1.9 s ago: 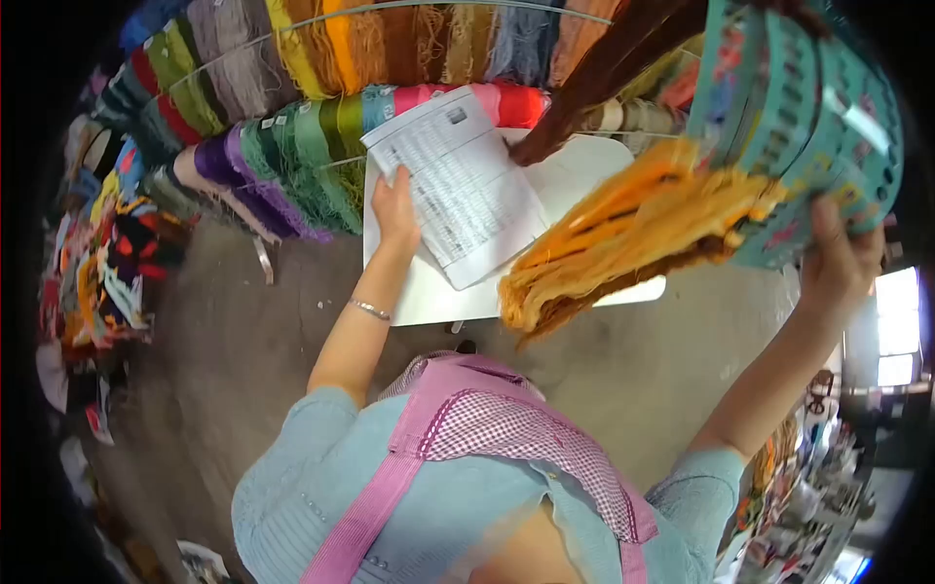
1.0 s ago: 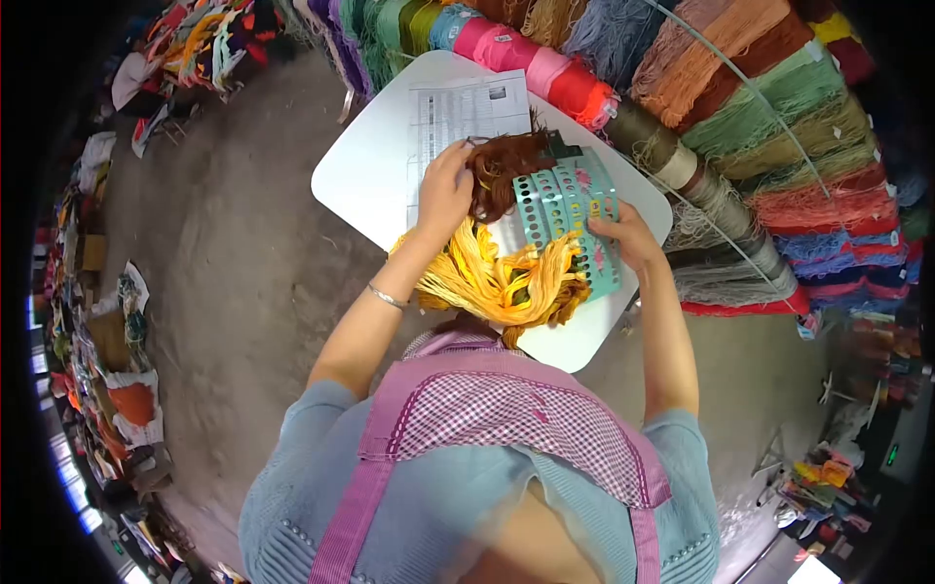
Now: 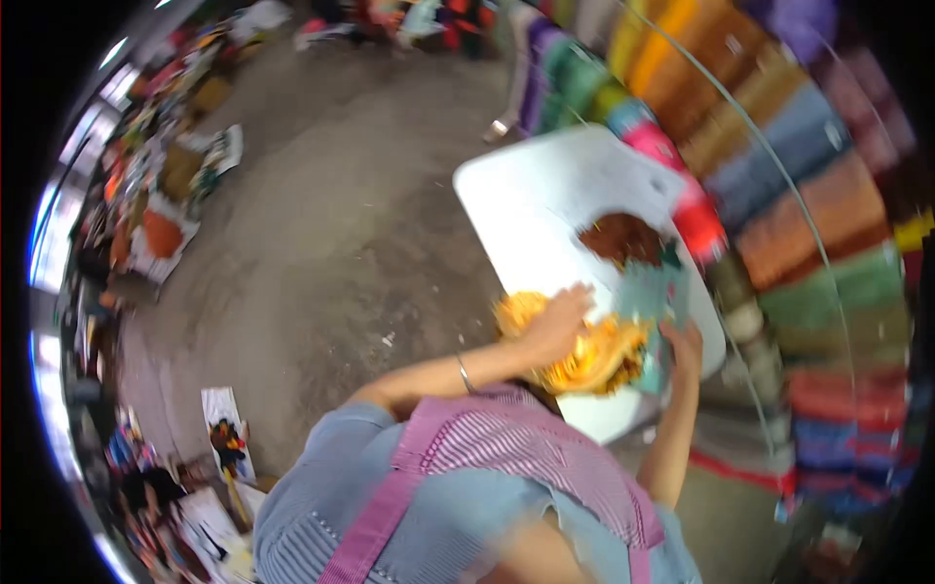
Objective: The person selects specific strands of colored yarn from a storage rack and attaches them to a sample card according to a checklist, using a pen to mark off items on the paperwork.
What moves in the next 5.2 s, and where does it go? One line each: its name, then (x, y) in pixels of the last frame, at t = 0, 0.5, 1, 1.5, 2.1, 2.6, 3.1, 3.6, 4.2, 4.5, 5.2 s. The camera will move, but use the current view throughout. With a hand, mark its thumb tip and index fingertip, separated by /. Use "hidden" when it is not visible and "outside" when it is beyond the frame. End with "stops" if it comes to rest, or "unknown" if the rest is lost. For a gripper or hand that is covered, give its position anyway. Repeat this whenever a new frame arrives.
teal sample cards with yellow and brown yarn: (621, 307) (588, 272) hidden hidden hidden hidden hidden hidden hidden hidden hidden
left hand: (578, 327)/(590, 305) (397, 281)/(403, 276) (287, 237)/(288, 235) (267, 238)/(269, 242) (220, 119)/(222, 122) (224, 121)/(226, 125) (197, 99)/(198, 102) (196, 111)/(197, 114) (166, 115)/(167, 118) (160, 125)/(160, 127) (139, 150)/(140, 152)
right hand: (662, 323)/(666, 312) (531, 229)/(529, 223) (342, 188)/(346, 186) (286, 94)/(287, 93) (299, 81)/(302, 83) (244, 64)/(243, 64) (259, 67)/(262, 68) (215, 69)/(216, 69) (207, 83)/(207, 83) (200, 90)/(202, 90) (155, 114)/(156, 114)

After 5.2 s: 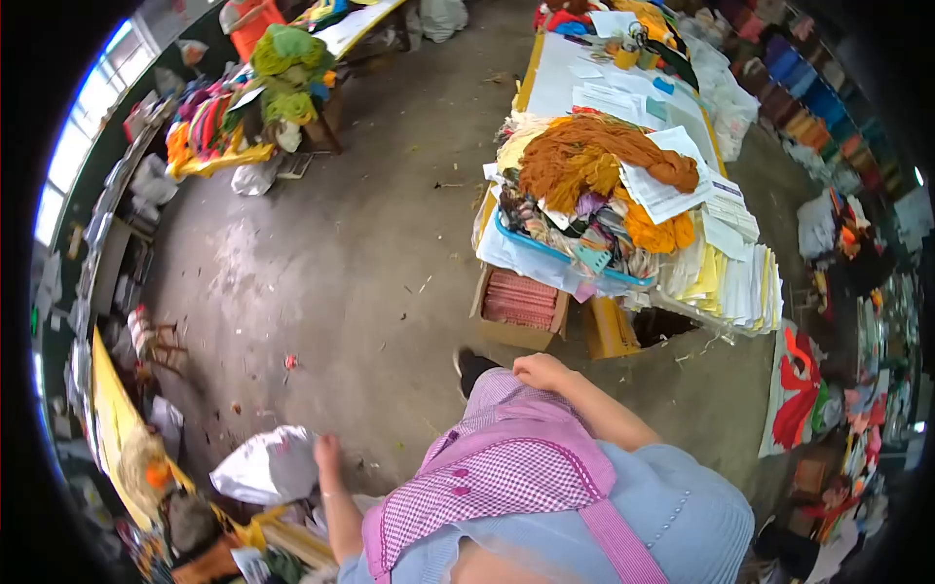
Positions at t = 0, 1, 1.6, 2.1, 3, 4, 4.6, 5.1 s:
left hand: (337, 436)/(336, 440) (329, 145)/(326, 147) (492, 70)/(493, 74) (576, 69)/(580, 72) (610, 85)/(615, 86) (607, 97)/(613, 97) (614, 99)/(616, 102) (615, 98)/(611, 97)
right hand: (520, 379)/(516, 375) (467, 94)/(466, 96) (602, 80)/(602, 95) (600, 94)/(609, 106) (610, 97)/(606, 99) stops

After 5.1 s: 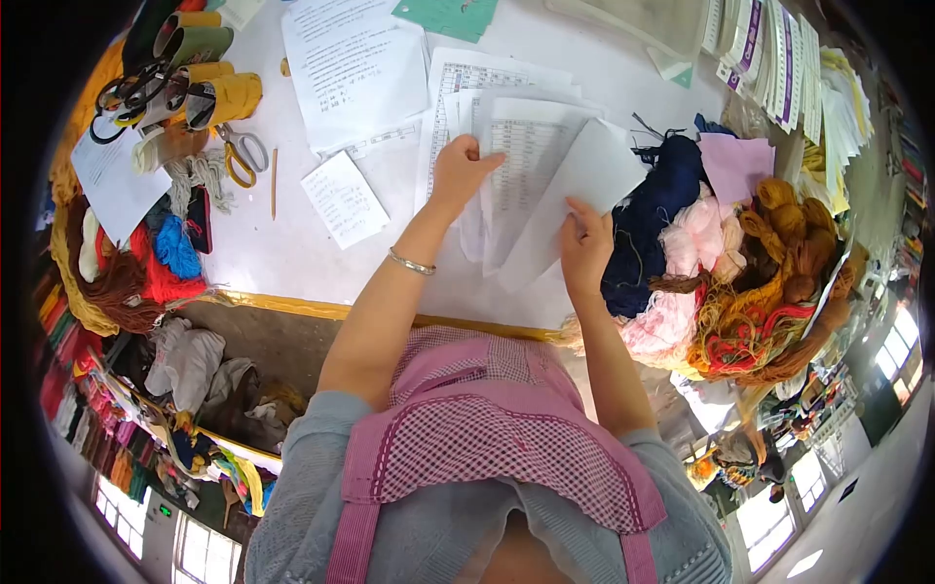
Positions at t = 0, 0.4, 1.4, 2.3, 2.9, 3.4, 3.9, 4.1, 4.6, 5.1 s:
printed chart sheet with small blue picture: (581, 197) (586, 205) (579, 199) (563, 188) (564, 184) (571, 189) (574, 194) (575, 197) (555, 186) (550, 158)
white sheet with printed table: (526, 175) (514, 167) (507, 169) (393, 213) (393, 213) (393, 213) (393, 213) (393, 213) (396, 213) (442, 291)
printed chart sheet with colored column: (464, 158) (464, 158) (464, 158) (464, 158) (464, 158) (464, 158) (529, 157) (518, 139) (502, 137) (502, 137)
left hand: (504, 158)/(486, 161) (470, 150)/(450, 163) (461, 157)/(447, 163) (452, 162)/(445, 138) (496, 174)/(491, 166) (482, 161)/(465, 142) (485, 151)/(476, 151) (477, 108)/(466, 112) (362, 213)/(344, 208) (396, 305)/(389, 287)
right hand: (573, 220)/(572, 202) (593, 224)/(594, 207) (570, 216)/(569, 199) (542, 207)/(545, 193) (520, 179)/(528, 173) (548, 194)/(553, 201) (561, 203)/(568, 213) (563, 202)/(573, 218) (499, 201)/(523, 156) (461, 333)/(499, 294)

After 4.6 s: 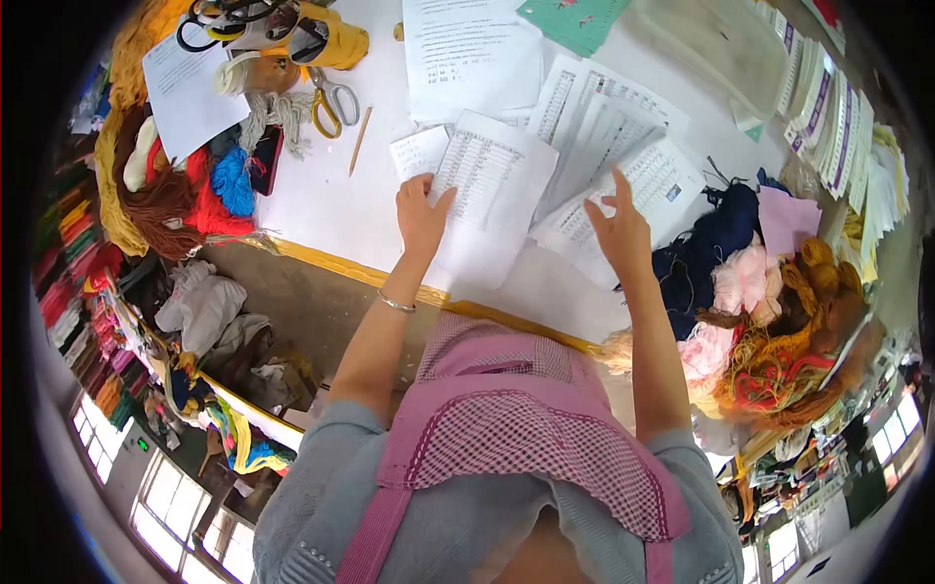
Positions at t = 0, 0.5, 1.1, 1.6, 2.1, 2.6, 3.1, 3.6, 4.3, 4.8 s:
printed chart sheet with small blue picture: (628, 207) (625, 179) stops
white sheet with printed table: (485, 197) (543, 269) (596, 464) (523, 466) (431, 467) (637, 444) (664, 474) (651, 488) (618, 268) (615, 255)
thin tan pen: (359, 142) (359, 142) (359, 142) (359, 142) hidden hidden hidden hidden (362, 136) (423, 226)
left hand: (450, 190)/(433, 180) (482, 280)/(481, 261) (603, 474)/(603, 455) (509, 501)/(507, 487) (392, 470)/(399, 462) (621, 508)/(638, 494) (662, 509)/(677, 497) (632, 508)/(656, 496) (372, 180)/(356, 164) (383, 243)/(381, 239)
right hand: (590, 207)/(619, 172) (559, 313)/(611, 280) (644, 485)/(661, 471) (563, 503)/(567, 490) (473, 497)/(444, 510) (675, 526)/(710, 500) (601, 510)/(613, 500) (584, 504)/(595, 497) (600, 340)/(614, 333) (438, 282)/(439, 278)

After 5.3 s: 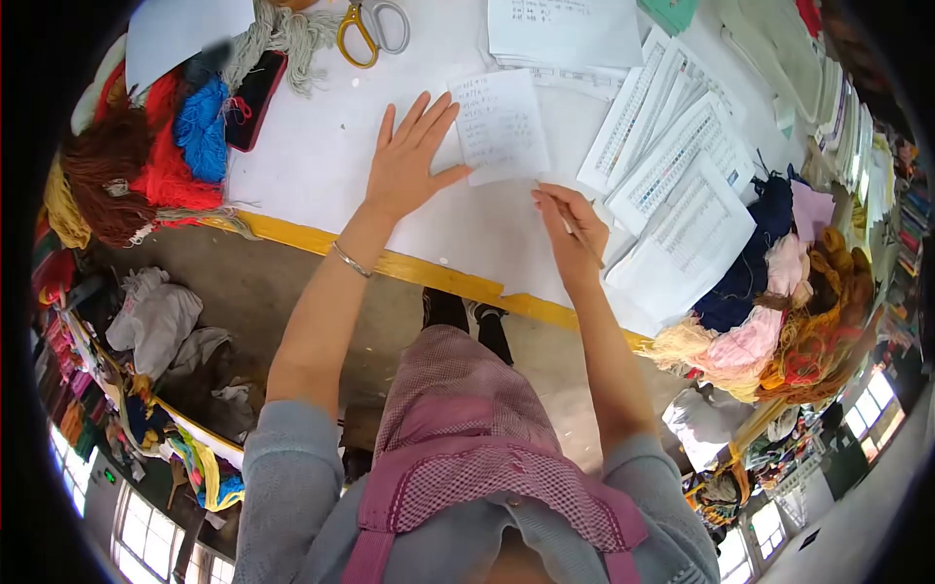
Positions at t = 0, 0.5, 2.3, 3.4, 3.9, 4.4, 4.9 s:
thin tan pen: (573, 226) (540, 183) (558, 162) (563, 164) (567, 164) (587, 155) (509, 60)
right hand: (545, 201)/(543, 192) (522, 167)/(529, 160) (538, 135)/(544, 140) (540, 136)/(545, 139) (540, 136)/(547, 138) (553, 128)/(558, 129) (664, 270)/(687, 276)

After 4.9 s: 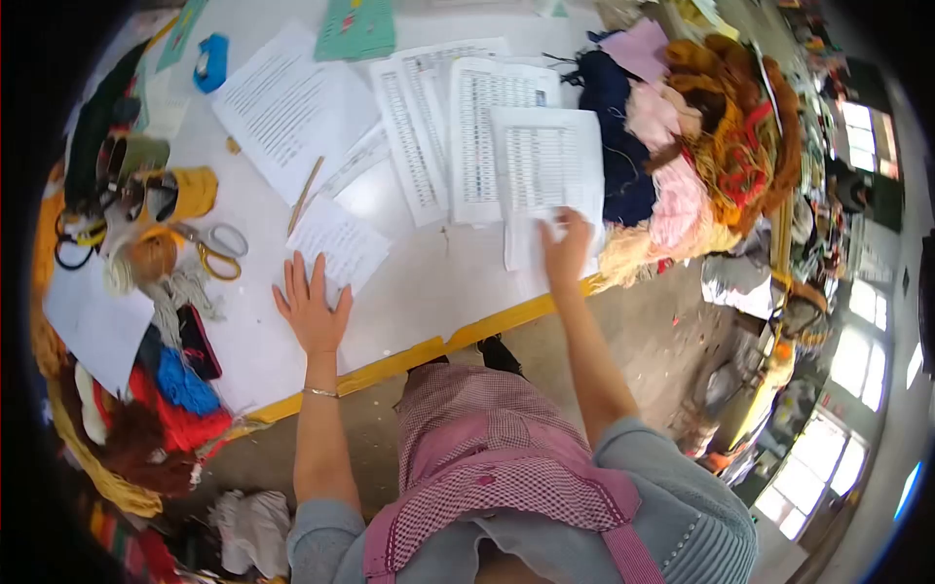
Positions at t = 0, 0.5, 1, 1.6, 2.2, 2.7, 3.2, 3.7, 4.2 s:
white sheet with printed table: (549, 182) (626, 244) (709, 450) (678, 541) (654, 545) (662, 544) (660, 548) hidden hidden
left hand: (346, 287)/(323, 256) (359, 320)/(348, 292) (572, 423)/(579, 418) (636, 284)/(630, 275) (654, 398)/(648, 390) (671, 413)/(665, 407) (665, 404)/(660, 397) (677, 355)/(671, 351) (685, 281)/(677, 279)
right hand: (539, 225)/(560, 213) (642, 286)/(651, 281) (678, 472)/(678, 471) (647, 543)/(646, 544) (633, 539)/(631, 542) (643, 539)/(641, 541) (639, 540)/(641, 538) (695, 430)/(695, 432) (737, 354)/(734, 356)

